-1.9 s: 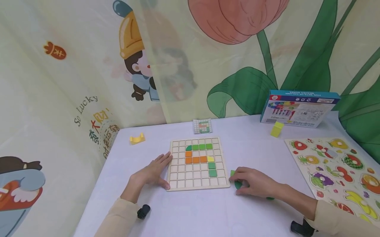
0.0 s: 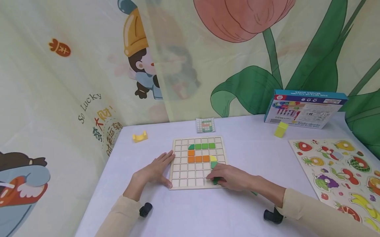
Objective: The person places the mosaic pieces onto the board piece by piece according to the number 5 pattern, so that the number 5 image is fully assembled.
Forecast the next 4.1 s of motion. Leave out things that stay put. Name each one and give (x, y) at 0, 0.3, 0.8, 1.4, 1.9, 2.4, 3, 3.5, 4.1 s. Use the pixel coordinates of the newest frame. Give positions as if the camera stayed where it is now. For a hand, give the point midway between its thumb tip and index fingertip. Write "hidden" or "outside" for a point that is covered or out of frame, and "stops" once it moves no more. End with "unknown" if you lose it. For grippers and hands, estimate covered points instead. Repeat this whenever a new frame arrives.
green square tile: hidden hidden (262, 184) (260, 183) (235, 174) (207, 179) stops
right hand: (212, 183) (217, 174) (239, 172) (256, 185) (230, 174) (204, 180) (205, 184) (225, 175) (251, 191)

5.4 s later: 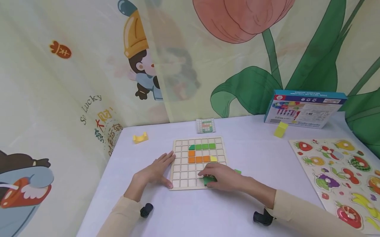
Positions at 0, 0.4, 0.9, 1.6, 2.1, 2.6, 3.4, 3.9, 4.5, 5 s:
dark green quarter-round tile: hidden hidden hidden (275, 197) (266, 190) (219, 175) (192, 181) stops
right hand: (203, 182) (195, 183) (202, 179) (269, 200) (260, 191) (216, 176) (186, 182) (186, 183) (187, 183) (209, 171)

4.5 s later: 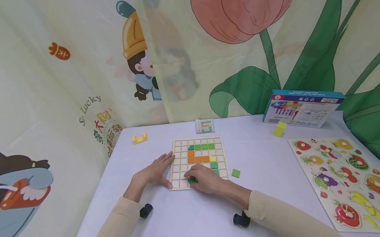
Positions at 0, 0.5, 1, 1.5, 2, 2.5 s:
light green square tile: (236, 173) (236, 173) (235, 173) (233, 170) (196, 171) (191, 174)
right hand: (186, 183) (208, 170) (231, 173) (228, 171) (192, 172) (186, 176)

